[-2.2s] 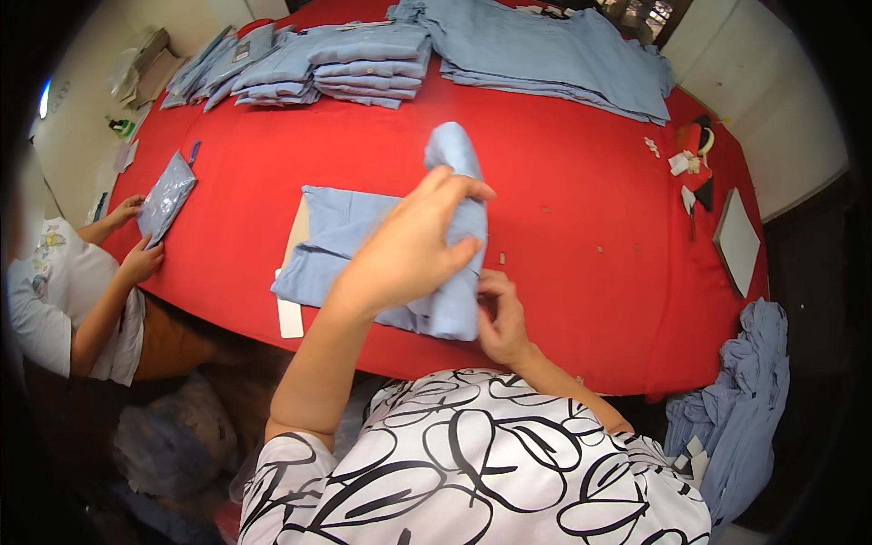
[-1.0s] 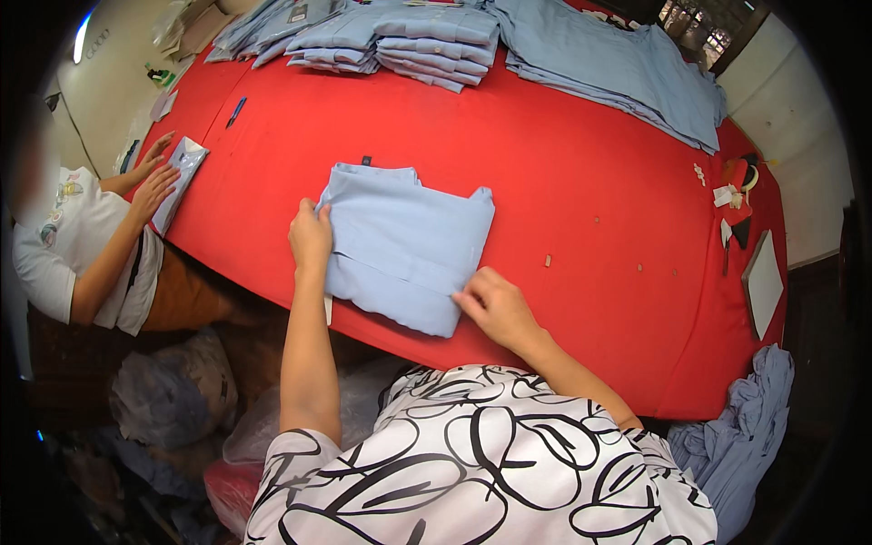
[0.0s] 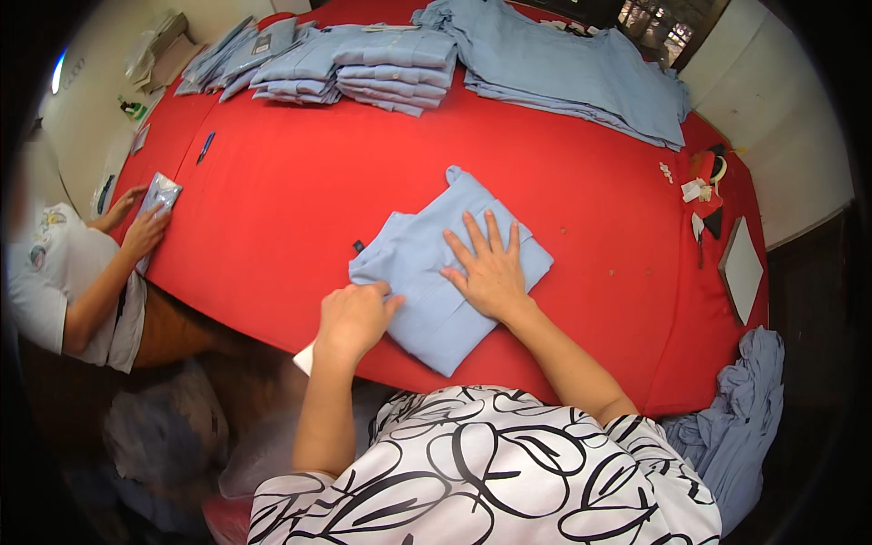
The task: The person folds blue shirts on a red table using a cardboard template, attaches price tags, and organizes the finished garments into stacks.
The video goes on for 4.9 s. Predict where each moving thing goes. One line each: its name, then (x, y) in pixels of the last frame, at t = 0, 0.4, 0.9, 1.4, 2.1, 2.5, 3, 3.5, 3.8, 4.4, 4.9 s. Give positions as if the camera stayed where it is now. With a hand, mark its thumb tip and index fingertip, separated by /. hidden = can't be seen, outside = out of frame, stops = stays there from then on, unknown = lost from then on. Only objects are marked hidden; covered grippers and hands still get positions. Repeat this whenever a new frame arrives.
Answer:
folded light blue shirt with tag: (450, 270) (465, 266) (461, 273) (466, 258) (469, 256) (465, 260) (466, 264) (463, 266) stops
left hand: (395, 302)/(382, 297) (438, 176)/(419, 169) (439, 185)/(439, 195) (407, 233)/(387, 239) (423, 244)/(413, 239) (414, 250)/(403, 241) (405, 286)/(406, 297) (404, 312)/(407, 299) (403, 314)/(401, 298) (422, 247)/(422, 240) (421, 202)/(400, 195)
right hand: (445, 270)/(451, 231) (449, 273)/(442, 233) (425, 308)/(427, 266) (445, 327)/(443, 288) (521, 271)/(526, 263) (511, 304)/(510, 298) (512, 310)/(506, 318) (504, 339)/(507, 342) (494, 341)/(512, 343) (514, 272)/(529, 239) (508, 311)/(517, 272)

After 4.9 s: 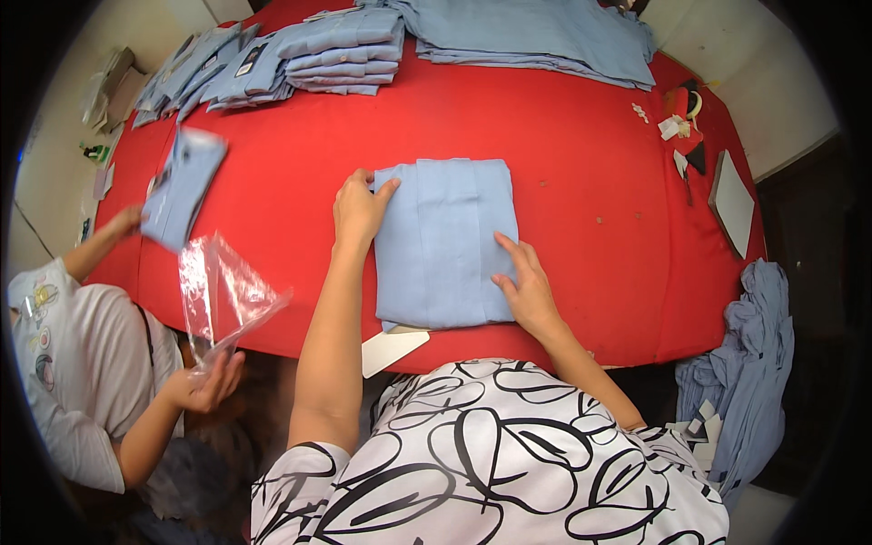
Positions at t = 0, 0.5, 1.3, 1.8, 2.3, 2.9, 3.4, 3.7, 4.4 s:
folded light blue shirt with tag: (446, 244) (446, 245) (444, 250) (433, 246) (446, 214) (443, 247) stops
left hand: (388, 180)/(366, 178) (382, 199)/(366, 209) (400, 319)/(379, 322) (413, 313)/(396, 283) (331, 197)/(317, 170) (383, 181)/(386, 167) (440, 164)/(420, 160) (481, 178)/(472, 165) (458, 282)/(433, 249)
right hand: (497, 277)/(500, 235) (505, 290)/(502, 252) (518, 326)/(506, 308) (525, 298)/(508, 284) (577, 148)/(557, 125) (493, 163)/(489, 163) (489, 156)/(489, 158) (492, 160)/(492, 161) (465, 215)/(473, 209)

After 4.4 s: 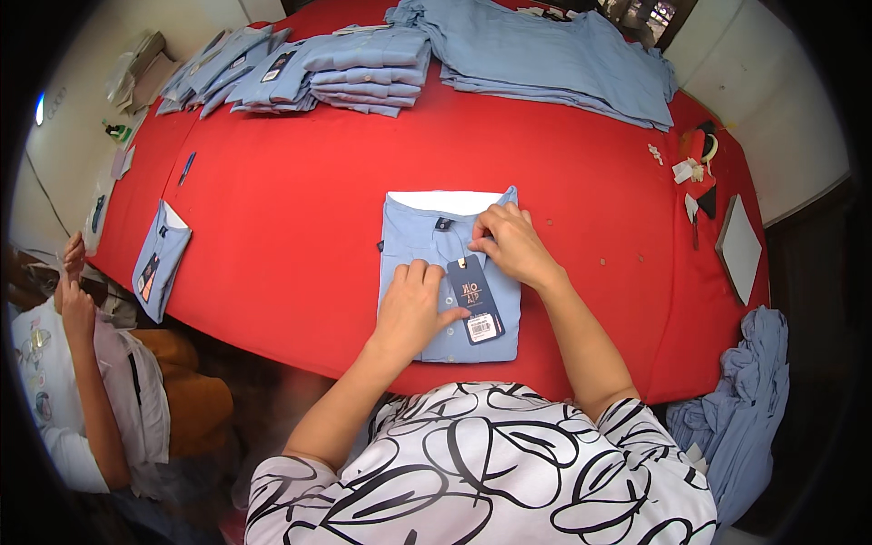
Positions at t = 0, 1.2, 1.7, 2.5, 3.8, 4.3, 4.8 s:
folded light blue shirt with tag: (451, 278) (452, 276) (451, 276) (451, 278) (284, 197) (271, 171) (271, 171)
light blue long-sleeved shirt: (548, 53) (548, 53) (548, 53) (548, 53) (548, 53) (553, 50) (569, 196)
left hand: (459, 311)/(438, 278) (458, 306)/(440, 262) (463, 300)/(446, 253) (470, 302)/(446, 253) (247, 162)/(249, 141) (188, 262)/(189, 251) unknown
right hand: (473, 247)/(482, 241) (475, 274)/(477, 252) (507, 239)/(505, 230) (470, 237)/(481, 224) (377, 136)/(370, 138) (506, 78)/(508, 82) (548, 369)/(548, 365)

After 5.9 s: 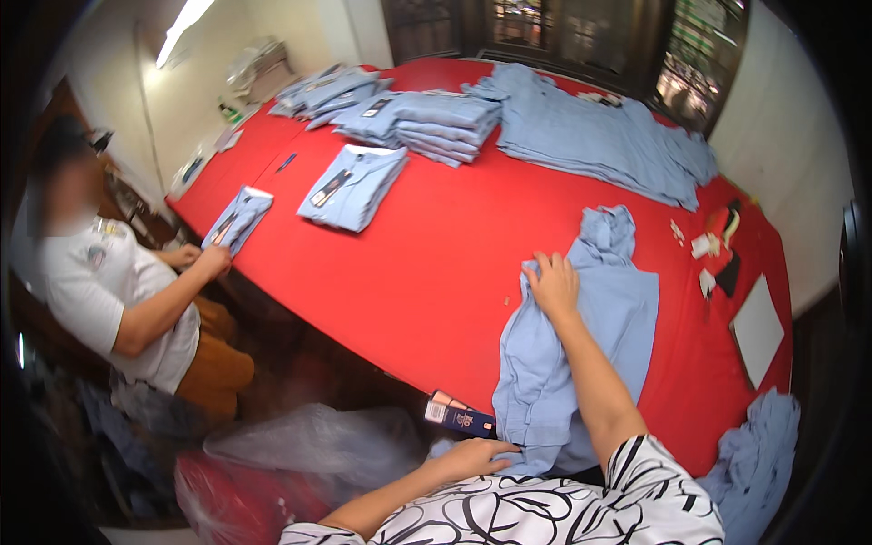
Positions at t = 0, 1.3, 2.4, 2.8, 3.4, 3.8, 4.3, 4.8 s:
light blue long-sleeved shirt: (579, 361) (635, 433) (528, 333) (531, 334) (533, 325) (537, 327) (533, 330) (528, 321)
left hand: (509, 467)/(517, 452) (575, 322)/(565, 310) (416, 281)/(405, 262) (458, 237)/(448, 213) (397, 320)/(391, 300) (360, 336)/(341, 331) (361, 329)/(352, 318) (443, 263)/(429, 235)
right hand: (530, 268)/(543, 255) (802, 453)/(800, 456) (640, 334)/(654, 319) (632, 283)/(645, 263) (631, 375)/(648, 351) (655, 424)/(669, 417) (647, 450)/(666, 437) (644, 341)/(663, 323)

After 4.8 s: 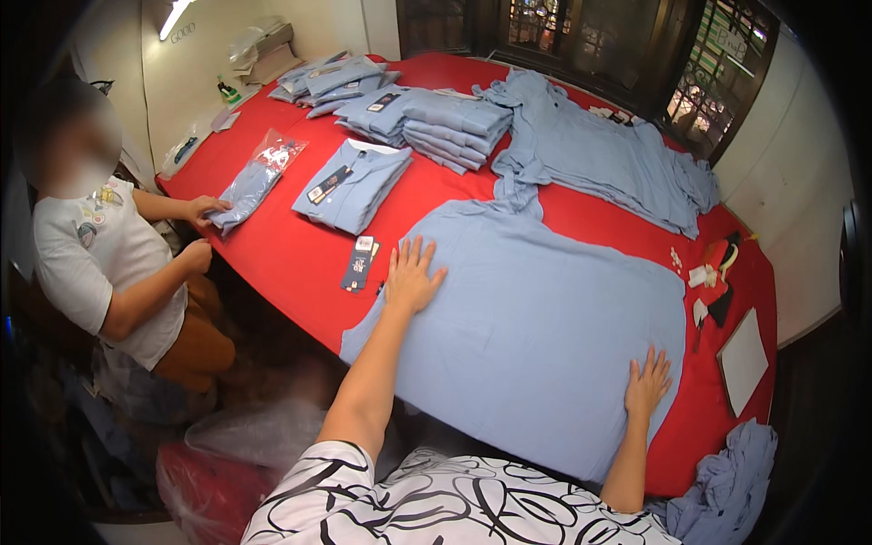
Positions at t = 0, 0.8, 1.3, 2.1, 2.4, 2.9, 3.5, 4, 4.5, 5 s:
cardboard template sheet: (744, 361) (744, 361) (744, 361) (744, 361) (744, 361) (743, 356) (746, 363) (552, 234) (429, 314) (416, 315)
right hand: (634, 366)/(655, 350) (637, 369)/(657, 353) (643, 351)/(662, 338) (692, 346)/(708, 339) (734, 343)/(752, 349) (723, 349)/(729, 358) (754, 370)/(752, 373) (654, 303)/(646, 291) (511, 291)/(510, 289) (510, 291)/(508, 288)

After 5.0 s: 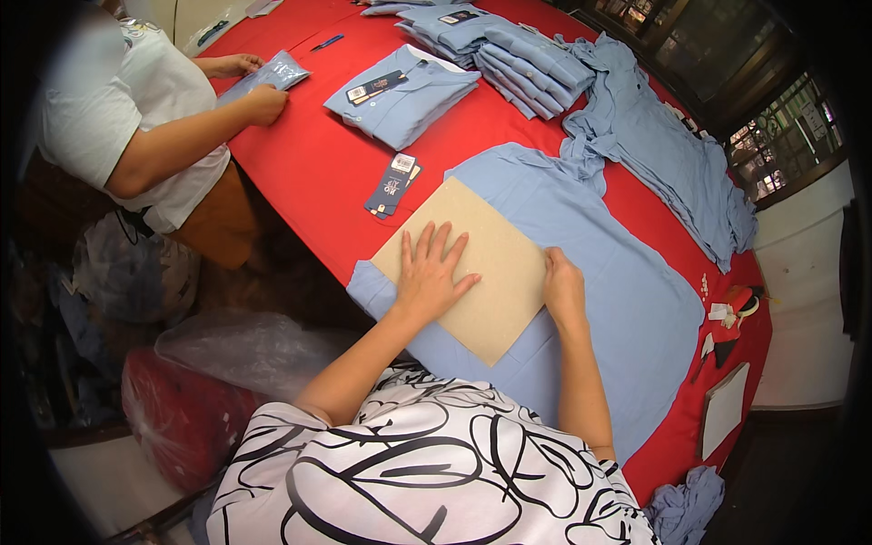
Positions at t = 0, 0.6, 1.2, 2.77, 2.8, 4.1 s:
light blue long-sleeved shirt: (548, 293) (549, 297) (528, 306) (527, 347) stops
left hand: (477, 276)/(464, 234) (474, 282)/(457, 231) (465, 284)/(451, 239) (409, 266)/(450, 249) (407, 267)/(449, 249) (427, 266)/(430, 245)
right hand: (550, 260)/(547, 256) (578, 209)/(595, 192) (562, 232)/(555, 212) (677, 385)/(683, 390) (680, 390)/(686, 394) (556, 405)/(565, 401)

